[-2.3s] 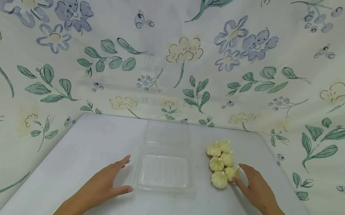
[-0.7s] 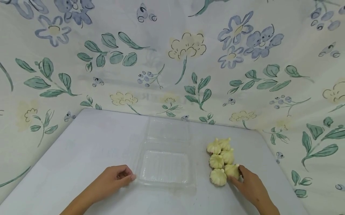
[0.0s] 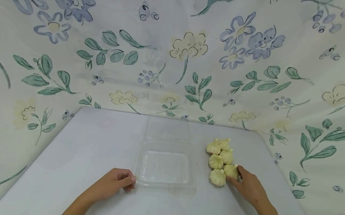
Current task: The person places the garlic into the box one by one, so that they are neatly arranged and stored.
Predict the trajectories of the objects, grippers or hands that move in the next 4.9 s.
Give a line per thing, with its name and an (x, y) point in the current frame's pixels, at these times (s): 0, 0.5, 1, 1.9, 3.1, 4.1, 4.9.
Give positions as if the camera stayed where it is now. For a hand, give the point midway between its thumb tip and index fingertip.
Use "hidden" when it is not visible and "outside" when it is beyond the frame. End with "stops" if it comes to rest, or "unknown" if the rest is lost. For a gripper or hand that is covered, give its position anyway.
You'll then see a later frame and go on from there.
white garlic bulb: (231, 172) (230, 171) (230, 171) (226, 159) (171, 147) (151, 154) (150, 154)
right hand: (228, 176) (227, 176) (227, 171) (223, 159) (170, 148) (148, 154) (150, 155)

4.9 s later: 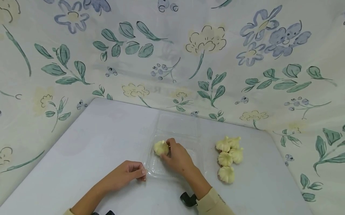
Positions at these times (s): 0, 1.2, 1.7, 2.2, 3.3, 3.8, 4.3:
right hand: (160, 149) (161, 148) (162, 147) (167, 144) (184, 149) (193, 153) (205, 159)

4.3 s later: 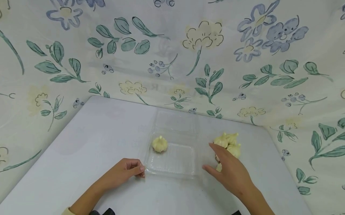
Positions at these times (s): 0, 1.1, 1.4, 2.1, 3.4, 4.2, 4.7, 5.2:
white garlic bulb: (220, 168) (220, 168) (220, 168) (223, 168) (225, 167) (226, 166) (227, 163) (223, 157)
right hand: (203, 156) (222, 164) (223, 164) (222, 168) (223, 170) (224, 169) (225, 167) (221, 165)

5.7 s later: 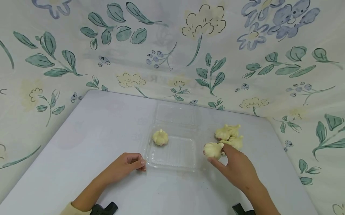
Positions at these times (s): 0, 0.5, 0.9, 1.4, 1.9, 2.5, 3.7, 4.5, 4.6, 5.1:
white garlic bulb: (212, 150) (199, 145) (185, 143) (173, 145) (164, 149) (161, 152) (157, 155) stops
right hand: (210, 155) (197, 148) (183, 146) (171, 148) (162, 152) (158, 152) (157, 154) stops

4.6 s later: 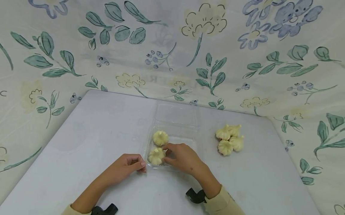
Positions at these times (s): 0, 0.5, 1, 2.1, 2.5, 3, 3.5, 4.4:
right hand: (158, 155) (159, 156) (160, 155) (187, 150) (198, 145) (212, 141) (217, 141) (218, 149)

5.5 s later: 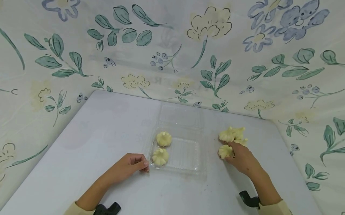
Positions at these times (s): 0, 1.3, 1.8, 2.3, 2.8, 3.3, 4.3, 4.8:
white garlic bulb: (226, 152) (225, 149) (217, 144) (202, 144) (186, 146) (181, 144) stops
right hand: (224, 153) (223, 150) (215, 145) (200, 145) (184, 147) (178, 144) stops

